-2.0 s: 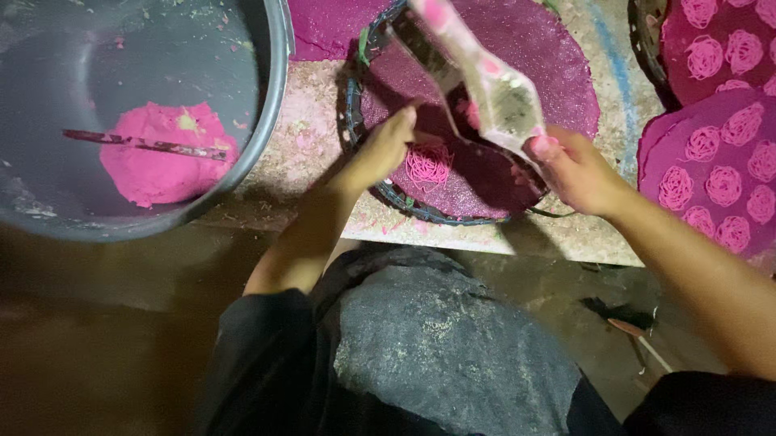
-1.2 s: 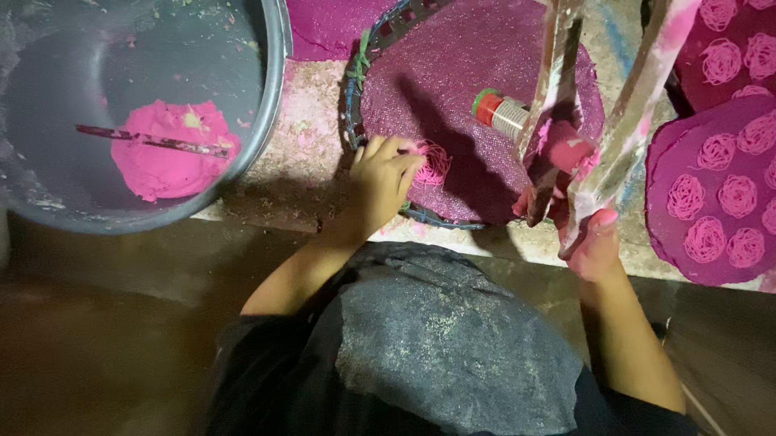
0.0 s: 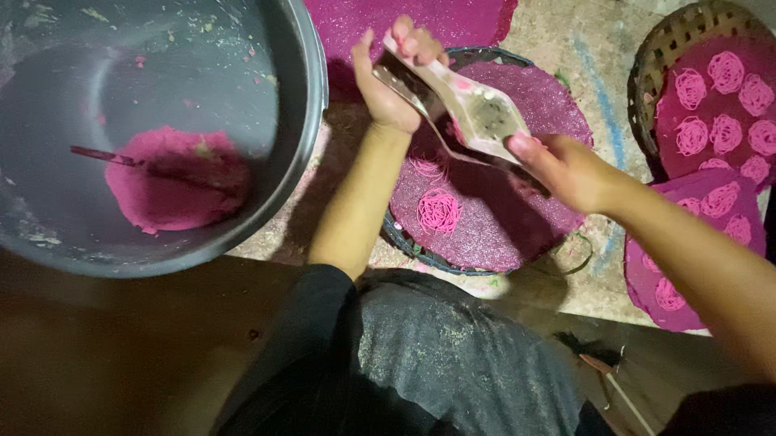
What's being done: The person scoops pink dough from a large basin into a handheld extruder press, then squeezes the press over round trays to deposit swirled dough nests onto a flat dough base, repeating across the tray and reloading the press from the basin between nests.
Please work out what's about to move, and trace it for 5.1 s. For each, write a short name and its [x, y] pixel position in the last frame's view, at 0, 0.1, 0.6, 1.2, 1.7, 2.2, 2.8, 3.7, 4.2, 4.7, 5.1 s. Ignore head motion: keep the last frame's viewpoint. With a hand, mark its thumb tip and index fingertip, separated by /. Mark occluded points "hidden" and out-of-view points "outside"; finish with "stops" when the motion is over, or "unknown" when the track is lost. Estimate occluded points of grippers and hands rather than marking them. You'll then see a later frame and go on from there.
metal extruder press: [473, 119] [462, 117] [464, 105] [494, 108] [483, 84] [477, 83] [496, 66] [497, 154] [505, 154] [519, 132] [547, 128]
left hand: [363, 33]/[394, 45] [350, 28]/[383, 41] [358, 16]/[408, 26] [397, 97]/[416, 69] outside/[411, 7] outside/[407, 9] [442, 28]/[468, 60] [413, 54]/[434, 90] [426, 59]/[440, 89] [466, 90]/[494, 117] [473, 147]/[477, 109]
right hand: [513, 143]/[520, 183] [504, 143]/[503, 179] [510, 128]/[505, 161] [537, 139]/[509, 170] [524, 109]/[521, 150] [523, 101]/[516, 141] [542, 87]/[530, 108] [537, 177]/[535, 208] [545, 173]/[542, 201] [558, 161]/[550, 177] [573, 162]/[558, 172]

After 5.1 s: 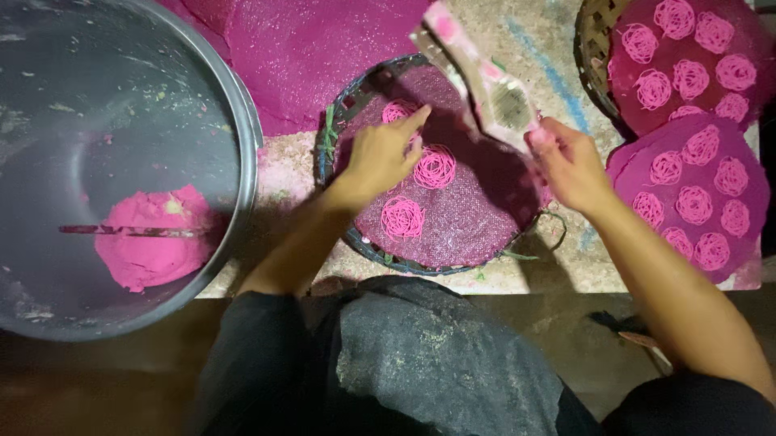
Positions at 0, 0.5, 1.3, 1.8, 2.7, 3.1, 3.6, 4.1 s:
metal extruder press: [497, 103] [270, 243] [262, 256] [258, 260] [186, 307] [179, 304] [38, 350] outside
left hand: [431, 138]/[429, 101] [274, 199]/[273, 160] [257, 221]/[257, 193] [258, 223]/[257, 198] [184, 279]/[185, 256] [179, 258]/[182, 240] [25, 295]/[29, 279] outside
right hand: [529, 131]/[521, 144] [444, 104]/[419, 79] [402, 140]/[386, 129] [427, 166]/[413, 159] [426, 186]/[407, 177] [439, 191]/[416, 184] [173, 192]/[90, 209] [151, 212]/[133, 208]

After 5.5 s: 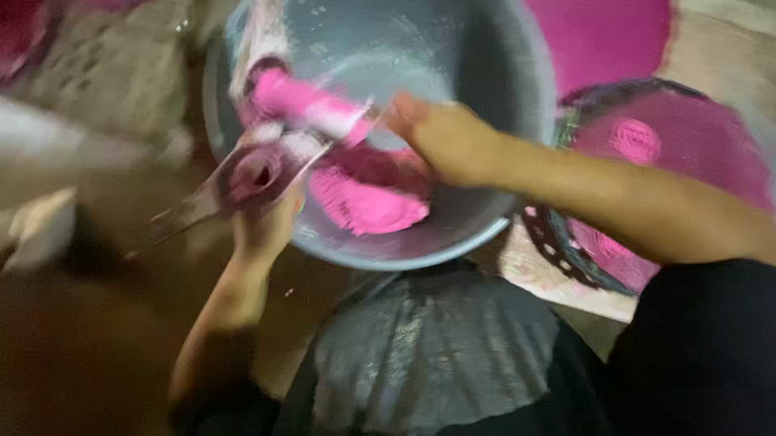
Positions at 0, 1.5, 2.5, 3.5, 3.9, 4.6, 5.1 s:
metal extruder press: [261, 151] [278, 101] [343, 105] [344, 104] [331, 113] [332, 107] [285, 76]
thin flat spatula stick: [376, 119] [426, 165] [425, 97] [437, 75] [445, 70] [425, 109] [355, 146]
left hand: [297, 173]/[290, 175] [307, 114]/[271, 82] [368, 137]/[350, 85] [367, 132]/[356, 83] [349, 133]/[337, 87] [351, 132]/[329, 73] [309, 95]/[263, 36]
right hand: [403, 165]/[379, 139] [446, 164]/[436, 162] [403, 125]/[399, 115] [408, 115]/[398, 106] [429, 107]/[425, 96] [390, 121]/[378, 106] [386, 151]/[353, 109]

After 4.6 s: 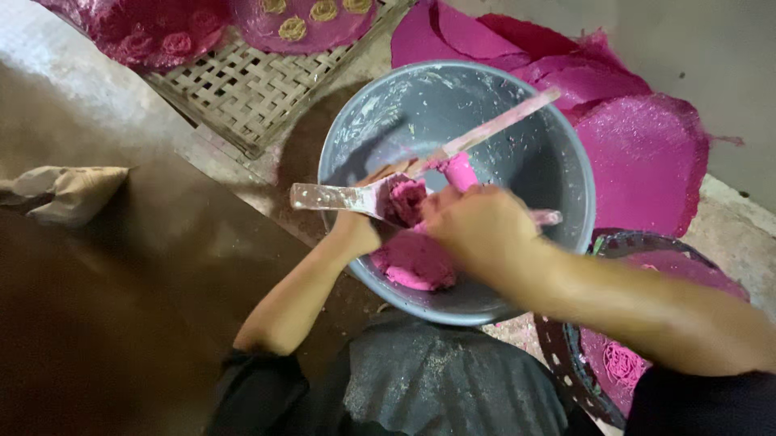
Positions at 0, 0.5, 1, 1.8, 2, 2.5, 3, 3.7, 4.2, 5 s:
metal extruder press: [403, 191] [376, 158] [362, 125] [418, 247] [421, 248] [500, 243] outside outside [686, 390] [698, 390]
thin flat spatula stick: [485, 218] [417, 227] [416, 221] hidden hidden hidden [426, 272] stops
dark woven tray with magenta liner: [664, 333] [664, 333] [664, 333] [664, 333] [664, 333] [664, 333] [629, 326] [664, 348] stops
left hand: [410, 214]/[411, 167] [387, 176]/[374, 129] [376, 154]/[345, 106] [427, 258]/[434, 223] [428, 265]/[439, 223] [469, 275]/[477, 212] [531, 336]/[521, 292] [701, 354]/outside [622, 301]/[645, 295] [620, 286]/[649, 294]
right hand: [453, 217]/[446, 203] [436, 239]/[424, 199] [439, 247]/[430, 219] [461, 265]/[456, 247] [438, 274]/[435, 246] [579, 361]/[515, 306] outside outside outside outside

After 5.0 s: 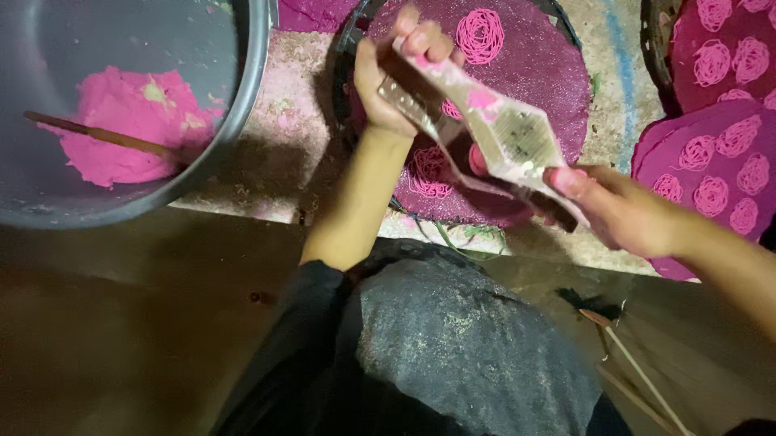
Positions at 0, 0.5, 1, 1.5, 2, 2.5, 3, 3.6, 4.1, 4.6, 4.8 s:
metal extruder press: [495, 139] [492, 125] [523, 199] [531, 176] [545, 173] [538, 147] [548, 166] [553, 101] [556, 82] [573, 75] [560, 83]
left hand: [358, 37]/[400, 32] [411, 103]/[441, 111] [397, 96]/[483, 66] [440, 68]/[466, 84] [449, 59]/[473, 72] [478, 101]/[500, 112] [448, 27]/[518, 37] outside/[483, 13] outside [493, 55]/[498, 55] outside/[512, 0]
right hand: [555, 174]/[549, 212] [554, 170]/[518, 166] [585, 213]/[525, 235] [582, 212]/[554, 243] [586, 199]/[572, 238] [592, 186]/[562, 198] [605, 182]/[554, 207] [598, 134]/[585, 170] [599, 119]/[584, 140] [614, 112]/[590, 138] [618, 114]/[578, 150]

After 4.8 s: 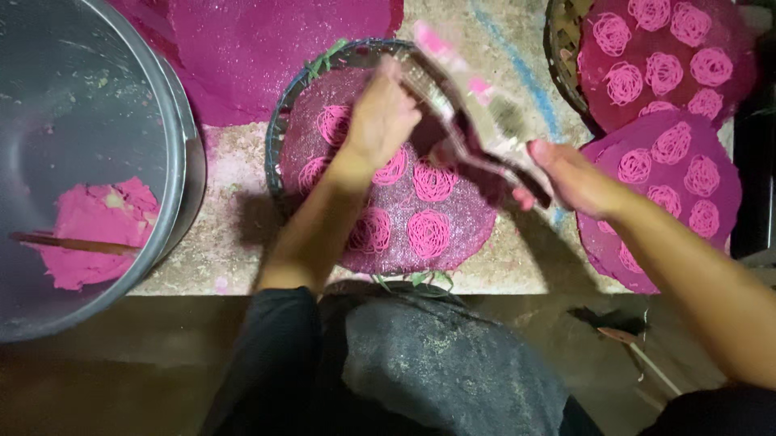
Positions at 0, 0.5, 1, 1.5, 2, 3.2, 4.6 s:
metal extruder press: [485, 124] [456, 88] [463, 81] [478, 57] [492, 134] [512, 139] [629, 230]
left hand: [394, 68]/[416, 67] outside/[382, 19] outside/[387, 18] [429, 16]/[467, 58] [397, 47]/[442, 51] [429, 63]/[462, 73] [276, 85]/[275, 54]
right hand: [539, 144]/[519, 178] [500, 101]/[503, 133] [509, 96]/[513, 121] [514, 76]/[515, 103] [546, 149]/[531, 193] [556, 160]/[558, 183] [616, 298]/[575, 265]

